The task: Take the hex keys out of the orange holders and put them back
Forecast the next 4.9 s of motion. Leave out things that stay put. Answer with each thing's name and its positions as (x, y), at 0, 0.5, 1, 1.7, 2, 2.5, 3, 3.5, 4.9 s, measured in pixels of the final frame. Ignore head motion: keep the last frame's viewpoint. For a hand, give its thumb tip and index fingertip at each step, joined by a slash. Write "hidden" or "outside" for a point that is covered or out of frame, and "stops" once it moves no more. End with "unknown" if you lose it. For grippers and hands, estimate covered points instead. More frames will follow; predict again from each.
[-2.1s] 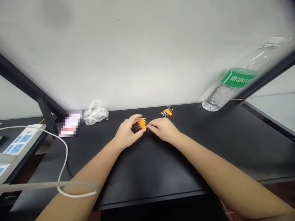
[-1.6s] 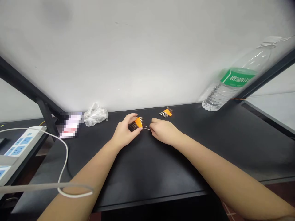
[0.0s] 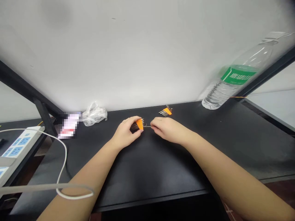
orange hex key holder: (140, 125) (143, 127) (140, 124) (138, 123) (138, 123) (139, 124) (142, 127) (141, 126) (132, 119)
orange hex key holder: (168, 111) (168, 111) (168, 111) (168, 111) (168, 111) (168, 111) (168, 111) (168, 111) (152, 128)
left hand: (141, 130)/(142, 119) (144, 133)/(145, 121) (141, 130)/(141, 118) (140, 129)/(139, 117) (140, 129)/(140, 117) (140, 130)/(141, 118) (142, 132)/(144, 120) (142, 131)/(143, 120) (148, 137)/(147, 125)
right hand: (154, 128)/(154, 131) (151, 130)/(148, 131) (148, 129)/(147, 128) (156, 131)/(156, 132) (156, 131)/(156, 133) (156, 132)/(156, 134) (150, 130)/(147, 133) (148, 130)/(145, 132) (152, 121)/(152, 121)

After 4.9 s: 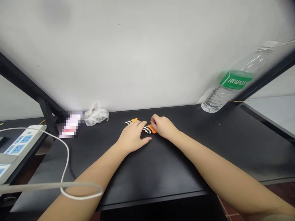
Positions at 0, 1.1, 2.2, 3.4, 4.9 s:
orange hex key holder: (153, 129) (143, 126) (146, 127) (141, 130) (140, 128)
left hand: (149, 138)/(148, 126) (143, 131)/(143, 122) (145, 130)/(147, 124) (143, 134)/(141, 133) (142, 134)/(142, 126)
right hand: (153, 123)/(153, 123) (147, 121)/(144, 119) (146, 121)/(149, 127) (154, 124)/(153, 122) (161, 124)/(159, 123)

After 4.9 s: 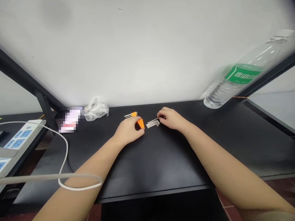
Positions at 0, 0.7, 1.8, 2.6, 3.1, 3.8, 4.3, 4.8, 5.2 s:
largest silver hex key: (153, 121) (148, 115) (150, 117) hidden hidden hidden hidden hidden hidden
large silver hex key: (153, 123) (153, 123) (153, 123) (153, 123) (157, 119) (151, 117) stops
left hand: (143, 129)/(143, 121) (142, 126)/(142, 116) (145, 129)/(146, 120) (147, 131)/(149, 122) (146, 130)/(148, 121) (145, 127)/(145, 117) stops
right hand: (162, 119)/(159, 119) (158, 116)/(154, 116) (161, 117)/(154, 117) (160, 119)/(158, 119) (165, 120)/(163, 120) (160, 119)/(157, 119) stops

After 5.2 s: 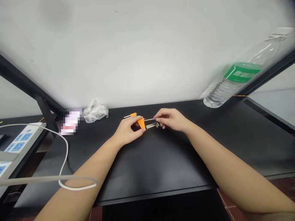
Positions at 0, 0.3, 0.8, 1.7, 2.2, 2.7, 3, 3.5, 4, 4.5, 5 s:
orange hex key holder: (142, 124) (144, 126) (145, 126) (143, 124) (143, 124) (146, 128) (146, 127) (144, 126) stops
large silver hex key: (150, 120) (150, 122) (145, 124) hidden hidden hidden hidden hidden hidden hidden hidden
medium silver hex key: (152, 124) hidden hidden (155, 120) (150, 122) (150, 126) (144, 127) hidden hidden hidden hidden
medium silver hex key: hidden hidden hidden (153, 125) (153, 125) (153, 125) (153, 125) (153, 125) (160, 120) (152, 122) (152, 122)
left hand: (143, 130)/(145, 120) (145, 132)/(148, 122) (147, 132)/(150, 125) (146, 130)/(147, 121) (145, 131)/(146, 120) (147, 134)/(150, 124) (147, 133)/(150, 125) (146, 132)/(147, 121) (146, 132)/(147, 121) (145, 129)/(145, 119) (145, 130)/(145, 120)
right hand: (157, 120)/(155, 120) (156, 122)/(153, 122) (152, 124)/(151, 125) (163, 122)/(162, 122) (158, 122)/(156, 124) (154, 127)/(153, 127) (152, 128)/(151, 126) (160, 123)/(158, 124) (167, 122)/(165, 122) (159, 124)/(158, 125) (158, 123)/(157, 125)

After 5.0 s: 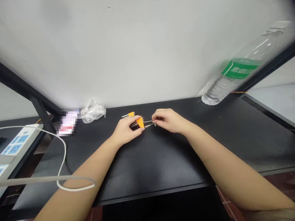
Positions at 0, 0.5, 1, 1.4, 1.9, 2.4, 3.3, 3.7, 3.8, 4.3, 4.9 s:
medium silver hex key: (148, 122) (148, 123) (141, 126) (141, 125) hidden hidden hidden hidden hidden hidden hidden
small silver hex key: (149, 125) (149, 125) (149, 125) (149, 125) (149, 125) (153, 122) (148, 123) (148, 123) (145, 125) (140, 126) hidden
right hand: (156, 121)/(154, 124) (153, 123)/(151, 126) (150, 125)/(149, 128) (150, 127)/(149, 127) (159, 120)/(157, 121) (161, 122)/(160, 122) (156, 123)/(155, 125) (154, 123)/(151, 125) (152, 124)/(148, 127) (150, 125)/(148, 128) (158, 123)/(156, 124)

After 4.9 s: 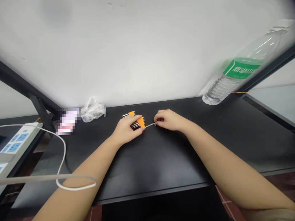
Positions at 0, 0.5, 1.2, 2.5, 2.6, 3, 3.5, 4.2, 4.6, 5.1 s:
thin silver hex key: (150, 125) (156, 120) (149, 124) (143, 125) hidden hidden hidden hidden hidden hidden
right hand: (158, 123)/(156, 124) (163, 124)/(162, 124) (157, 126)/(156, 127) (148, 124)/(145, 126) (149, 131)/(145, 133) unknown

